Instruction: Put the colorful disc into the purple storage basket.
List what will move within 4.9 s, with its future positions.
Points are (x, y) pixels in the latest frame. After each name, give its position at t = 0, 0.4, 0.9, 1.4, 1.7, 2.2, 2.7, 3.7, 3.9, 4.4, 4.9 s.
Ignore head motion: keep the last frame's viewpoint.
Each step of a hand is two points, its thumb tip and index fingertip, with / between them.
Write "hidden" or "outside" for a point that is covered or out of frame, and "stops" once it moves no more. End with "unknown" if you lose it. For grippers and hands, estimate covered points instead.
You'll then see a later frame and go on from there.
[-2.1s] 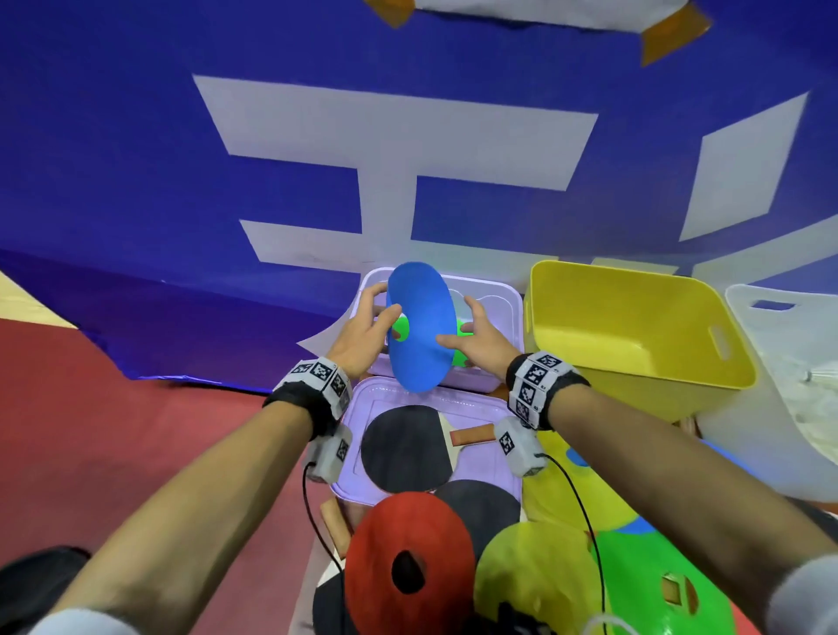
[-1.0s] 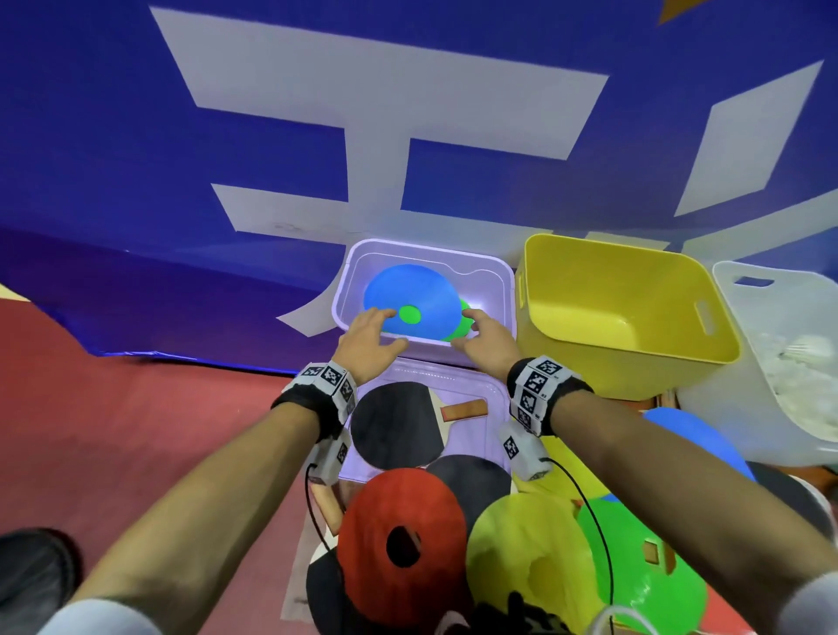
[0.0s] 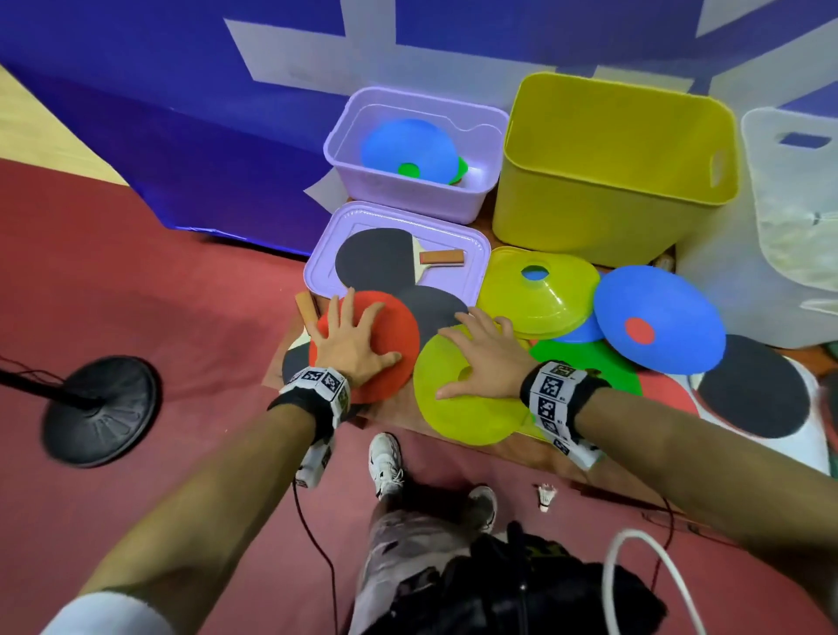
red disc cone: (368, 344) (366, 341) (375, 327) (385, 319) (386, 313) (396, 309) (415, 285) (355, 258) (350, 252) (327, 191) (366, 123)
yellow disc cone: (471, 386) (470, 383) (463, 366) (458, 371) (458, 371) (458, 371) (458, 371) (458, 360) (446, 340) (449, 265) (469, 184)
left hand: (400, 355)/(380, 304) (395, 370)/(382, 300) (388, 342)/(378, 281) (400, 335)/(392, 269) (402, 332)/(395, 266) (414, 328)/(410, 267) (400, 329)/(410, 257) (353, 242)/(356, 237) (349, 236)/(356, 234) (336, 178)/(351, 176) (356, 111)/(370, 124)
right hand: (436, 394)/(442, 328) (459, 434)/(456, 339) (458, 403)/(466, 327) (432, 367)/(455, 294) (418, 339)/(420, 262) (426, 336)/(425, 261) (427, 312)/(450, 263) (447, 392)/(449, 317) (447, 374)/(453, 305) (429, 282)/(460, 213) (447, 188)/(486, 119)

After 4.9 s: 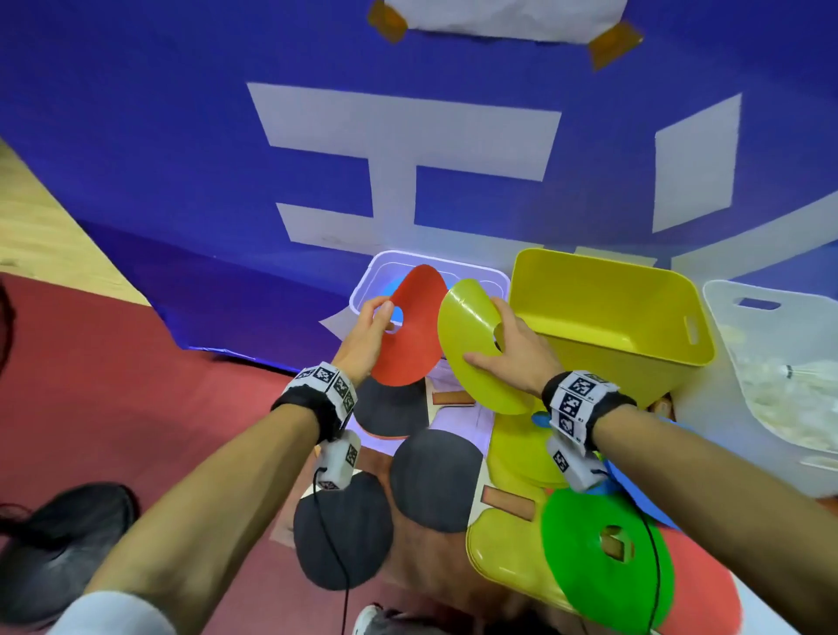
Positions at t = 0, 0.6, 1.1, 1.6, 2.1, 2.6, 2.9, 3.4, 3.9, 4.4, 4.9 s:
red disc cone: (410, 326) (425, 284) (419, 312) (461, 307) stops
yellow disc cone: (482, 344) (469, 295) (453, 291) (449, 295) (463, 288) (444, 280) (415, 300) stops
yellow disc cone: (537, 443) (537, 443) (537, 443) (537, 443) (537, 443) (537, 443) (537, 443) (537, 443) (537, 443) (555, 432) (564, 433)
blue disc cone: (644, 484) (644, 484) (644, 484) (644, 484) (644, 484) (644, 484) (644, 484) (644, 484) (644, 484) (679, 465) (683, 464)
left hand: (393, 299)/(400, 301) (402, 240)/(407, 248) (417, 268)/(416, 261) (429, 285)/(437, 268) (444, 299)/(446, 284) (419, 288)/(402, 266) (413, 298)/(398, 274) (467, 343)/(468, 316) (560, 442)/(563, 398) (568, 484)/(569, 414) (573, 476)/(573, 405)
right hand: (465, 351)/(495, 295) (452, 288)/(484, 243) (427, 282)/(461, 241) (460, 254)/(485, 243) (476, 300)/(482, 269) (449, 291)/(476, 261) (446, 306)/(471, 276) (504, 344)/(516, 302) (604, 450)/(624, 404) (607, 487)/(631, 436) (625, 484)/(633, 445)

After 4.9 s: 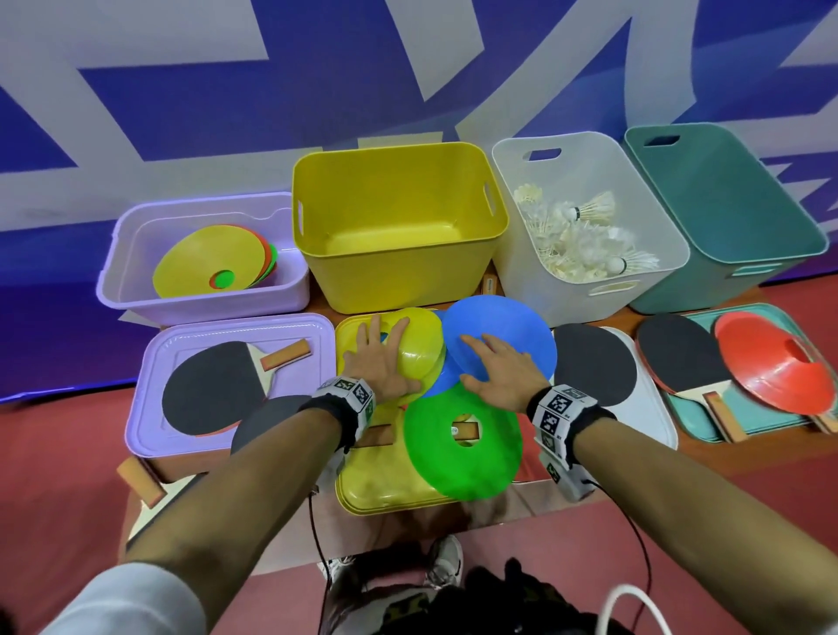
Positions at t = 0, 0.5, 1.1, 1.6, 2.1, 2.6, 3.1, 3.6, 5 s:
yellow disc cone: (403, 348) (397, 334) (337, 328) (183, 315) (81, 292) (123, 291) (209, 312) (202, 304) (211, 255)
blue disc cone: (498, 340) (497, 335) (424, 303) (231, 282) (169, 214) (219, 251) (268, 242) stops
left hand: (420, 386)/(404, 318) (405, 372)/(383, 304) (364, 352)/(319, 287) (194, 323)/(133, 279) (65, 288)/(17, 256) (74, 272)/(53, 252) (169, 303)/(164, 260) (113, 284)/(92, 250) (228, 302)/(217, 256)
right hand: (462, 375)/(464, 334) (467, 359)/(450, 325) (431, 334)/(404, 303) (240, 301)/(225, 277) (144, 242)/(121, 234) (173, 290)/(186, 235) (184, 258)/(168, 216) (228, 241)/(203, 223) (265, 248)/(259, 206)

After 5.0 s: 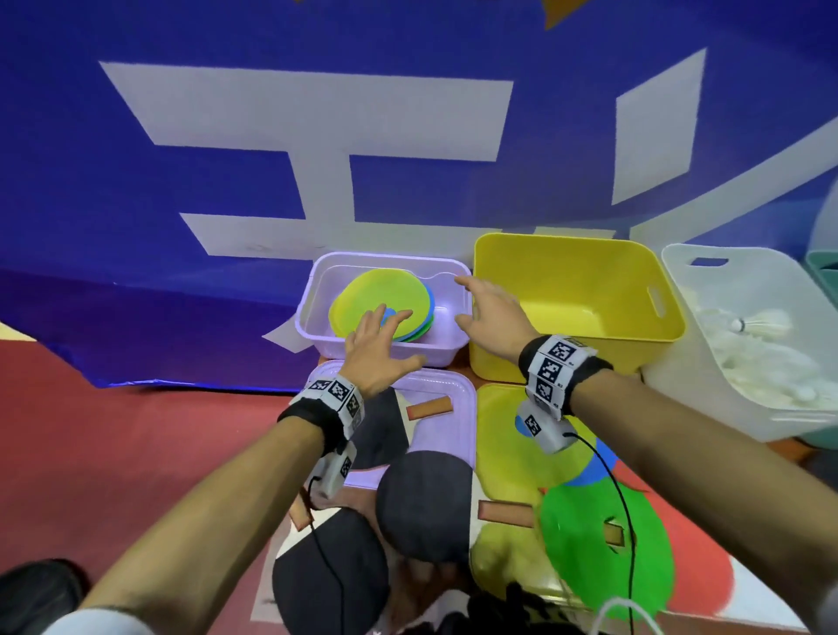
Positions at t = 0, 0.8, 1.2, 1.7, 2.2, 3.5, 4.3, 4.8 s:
yellow disc cone: (530, 441) (530, 441) (530, 441) (545, 431) (550, 418) (479, 408) (493, 393) (473, 379)
blue disc cone: (592, 465) (592, 465) (592, 465) (592, 465) (639, 477) (577, 441) (582, 430) (573, 421)
left hand: (425, 359)/(411, 314) (564, 501)/(539, 436) (557, 494)/(545, 427) (564, 489)/(546, 410) (557, 465)/(539, 393) (498, 455)/(467, 385) (521, 444)/(477, 382) (517, 430)/(468, 367)
right hand: (460, 316)/(459, 278) (591, 506)/(596, 440) (591, 501)/(603, 435) (581, 472)/(591, 410) (588, 457)/(588, 404) (545, 476)/(549, 408) (574, 454)/(588, 396) (560, 450)/(577, 384)

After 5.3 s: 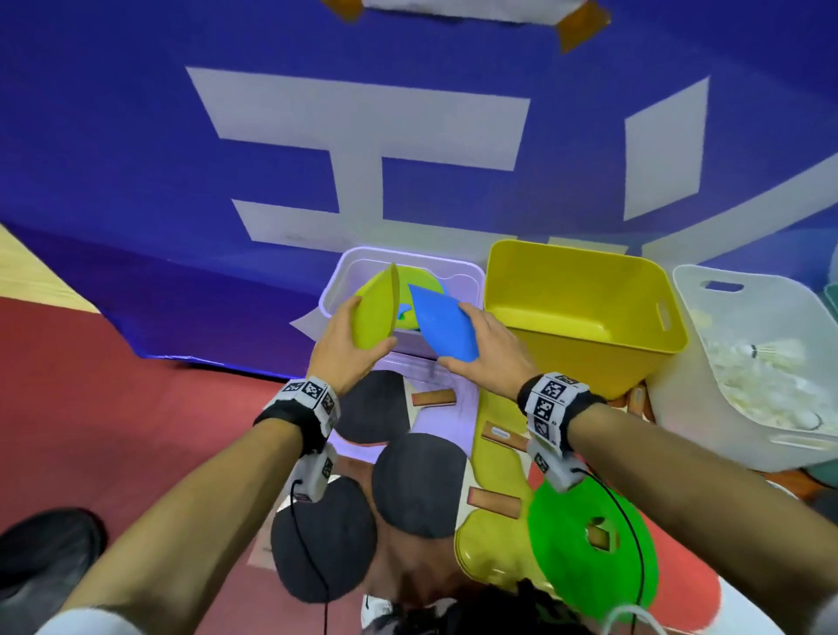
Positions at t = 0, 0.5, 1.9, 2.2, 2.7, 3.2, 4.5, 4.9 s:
yellow disc cone: (375, 309) (344, 304) (399, 290) (393, 299) stops
blue disc cone: (444, 323) (406, 280) (401, 273) stops
green disc cone: (593, 543) (593, 543) (593, 543) (593, 543) (593, 543) (593, 543) (579, 531) (584, 515)
left hand: (393, 339)/(359, 298) (345, 297)/(318, 271) (362, 316)/(337, 275) (370, 327)/(360, 292) (441, 372)/(436, 337) (572, 508)/(551, 448) (562, 565)/(554, 494) (564, 556)/(554, 477)
right hand: (439, 358)/(461, 303) (402, 284)/(432, 266) (422, 288)/(455, 270) (417, 310)/(438, 277) (489, 353)/(494, 316) (589, 497)/(596, 442) (589, 583)/(589, 492) (603, 554)/(601, 477)

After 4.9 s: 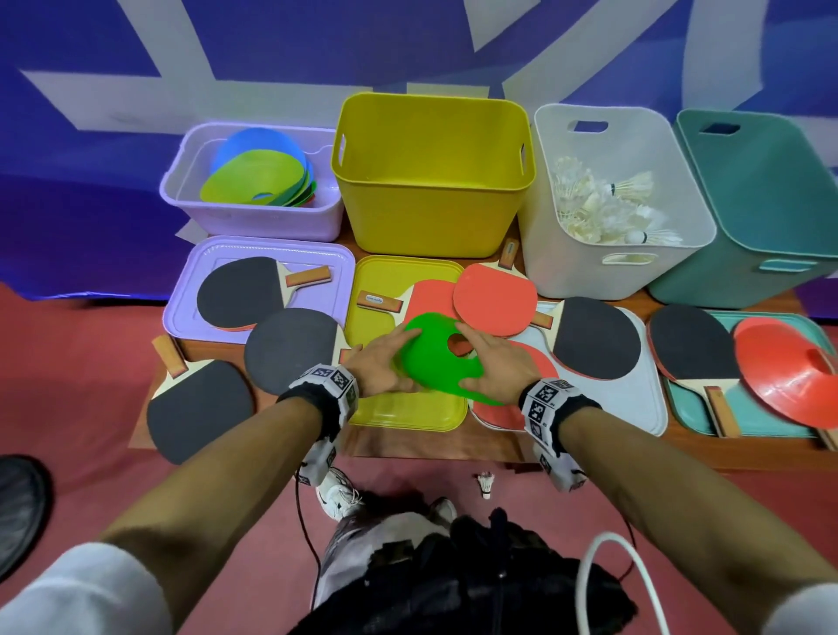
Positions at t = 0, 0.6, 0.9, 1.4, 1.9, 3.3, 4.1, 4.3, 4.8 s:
green disc cone: (445, 355) (443, 332) (447, 333) (437, 312) (434, 299) (230, 165) (249, 178) (247, 176) (229, 164)
left hand: (421, 389)/(418, 327) (417, 363)/(406, 289) (420, 366)/(422, 294) (415, 322)/(410, 288) (388, 275)/(393, 256) (212, 204)/(193, 185) (236, 200)/(220, 186) (236, 197)/(219, 186) (231, 193)/(221, 175)
right hand: (459, 383)/(459, 320) (445, 347)/(455, 303) (443, 344)/(448, 304) (459, 256)/(455, 275) (484, 220)/(462, 248) (277, 185)/(289, 152) (280, 203)/(291, 175) (284, 207)/(293, 179) (270, 191)/(287, 159)

